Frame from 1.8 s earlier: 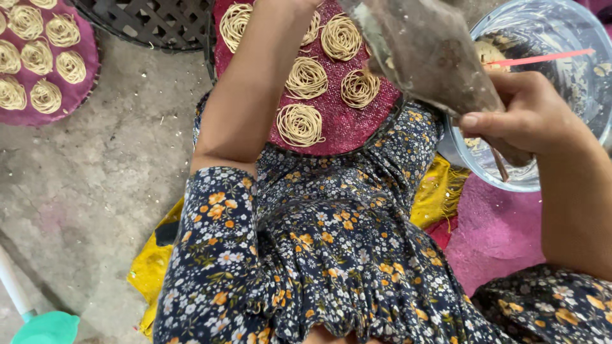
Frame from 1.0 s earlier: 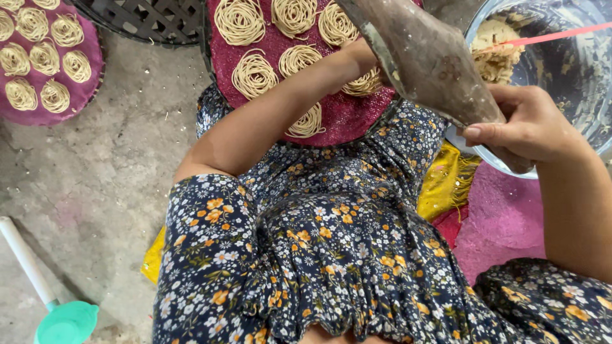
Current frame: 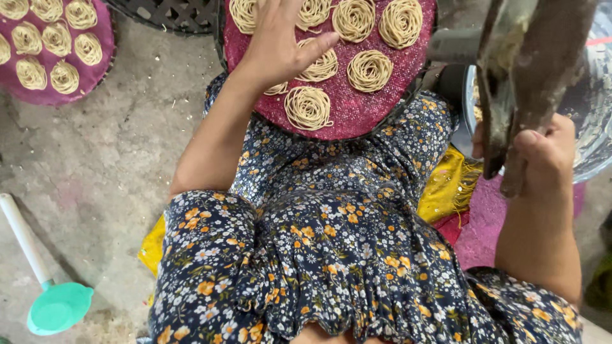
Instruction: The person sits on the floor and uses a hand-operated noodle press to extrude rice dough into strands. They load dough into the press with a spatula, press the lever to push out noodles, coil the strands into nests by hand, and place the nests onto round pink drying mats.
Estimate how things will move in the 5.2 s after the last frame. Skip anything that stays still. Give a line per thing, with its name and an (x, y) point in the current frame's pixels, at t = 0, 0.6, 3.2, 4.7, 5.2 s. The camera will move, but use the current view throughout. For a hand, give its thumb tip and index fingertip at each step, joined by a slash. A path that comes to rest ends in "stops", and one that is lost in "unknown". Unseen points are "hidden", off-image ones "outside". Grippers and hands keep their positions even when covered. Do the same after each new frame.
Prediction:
wooden noodle press: (526, 67) (152, 108) (120, 142) hidden (125, 113)
left hand: (338, 47)/outside (224, 92)/(195, 55) (154, 138)/(136, 101) unknown
right hand: (519, 133)/(492, 121) outside (488, 62)/(500, 63) unknown

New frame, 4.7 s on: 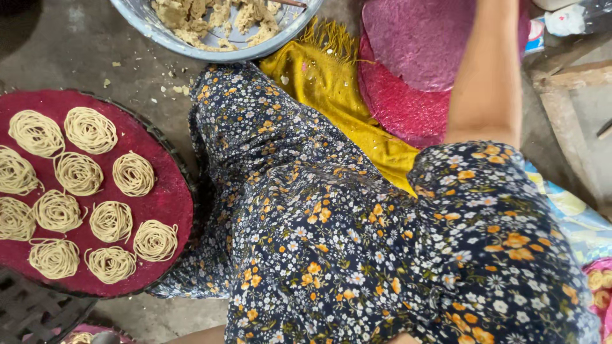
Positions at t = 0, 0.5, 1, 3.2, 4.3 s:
wooden noodle press: hidden outside (120, 338) (101, 165) (129, 171)
round light pink drying mat: (430, 38) hidden hidden (79, 187) (79, 187)

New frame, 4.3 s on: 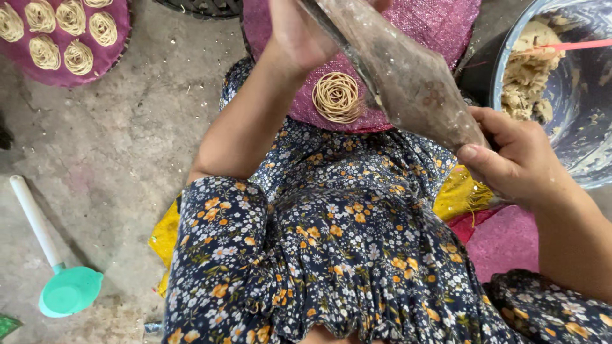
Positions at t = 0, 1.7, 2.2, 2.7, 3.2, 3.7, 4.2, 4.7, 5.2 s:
wooden noodle press: (397, 72) (458, 6) (483, 20) outside outside outside outside (338, 14) (351, 15)
wooden spatula: (553, 156) (553, 156) (553, 156) (542, 146) (534, 139) (561, 133) (559, 142) (521, 162) (521, 160)

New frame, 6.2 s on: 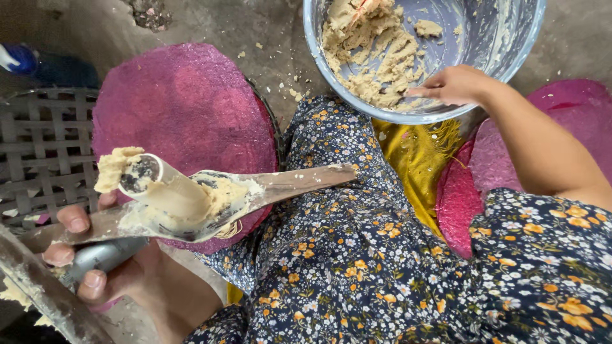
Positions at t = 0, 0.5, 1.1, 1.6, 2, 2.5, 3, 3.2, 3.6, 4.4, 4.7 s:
wooden noodle press: (139, 218) (146, 207) (156, 177) (308, 37) (326, 35) (323, 17) (331, 26) (310, 14) (319, 26) (295, 12) (314, 23)
wooden spatula: (416, 93) (421, 92) (413, 79) outside outside outside outside outside outside outside (348, 28)
left hand: (101, 273)/(71, 260) (111, 256)/(76, 240) (171, 188)/(125, 166) (309, 37)/(293, 2) (328, 19)/outside (323, 9)/outside (322, 11)/outside (304, 8)/outside (308, 15)/outside (296, 15)/outside (313, 17)/(305, 0)
right hand: (415, 95)/(419, 89) (411, 94)/(422, 89) (408, 83)/(411, 75) (485, 3)/outside outside outside (407, 2)/outside outside outside outside (384, 50)/(385, 31)

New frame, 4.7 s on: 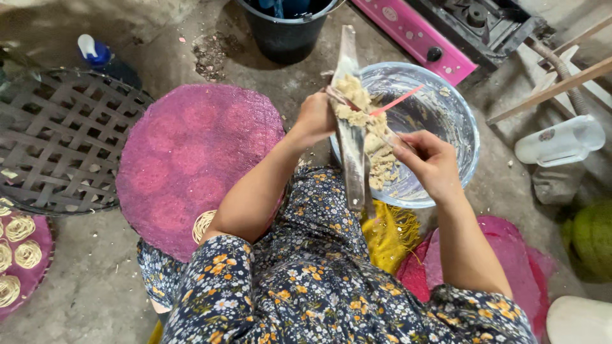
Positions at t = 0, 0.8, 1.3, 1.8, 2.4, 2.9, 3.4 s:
wooden noodle press: (350, 119) (357, 114) (349, 117) (343, 116) (309, 118) (279, 105) (238, 116)
wooden spatula: (378, 129) (400, 100) (411, 108) (410, 129) (397, 146) (410, 154) hidden
left hand: (352, 115)/(349, 104) (354, 109)/(352, 98) (349, 105)/(352, 97) (336, 90)/(350, 89) (288, 106)/(299, 90) (248, 93)/(257, 76) (229, 136)/(228, 86)
right hand: (400, 151)/(402, 139) (409, 120)/(420, 111) (420, 129)/(429, 121) (414, 146)/(420, 136) (405, 157)/(407, 148) (418, 169)/(419, 162) (350, 134)/(295, 143)

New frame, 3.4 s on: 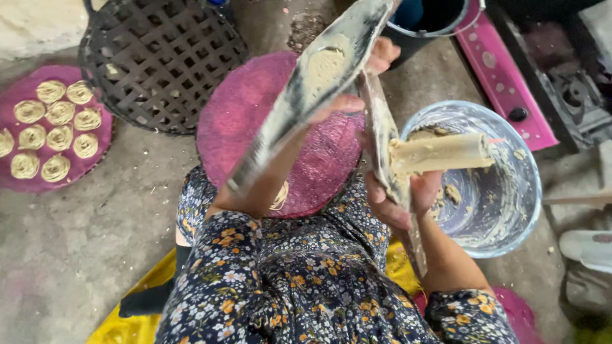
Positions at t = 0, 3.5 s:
wooden noodle press: (349, 100) (284, 151)
left hand: (343, 115)/(364, 71) (178, 115)/(224, 111)
right hand: (440, 156)/(378, 145) (354, 200)/(339, 171)

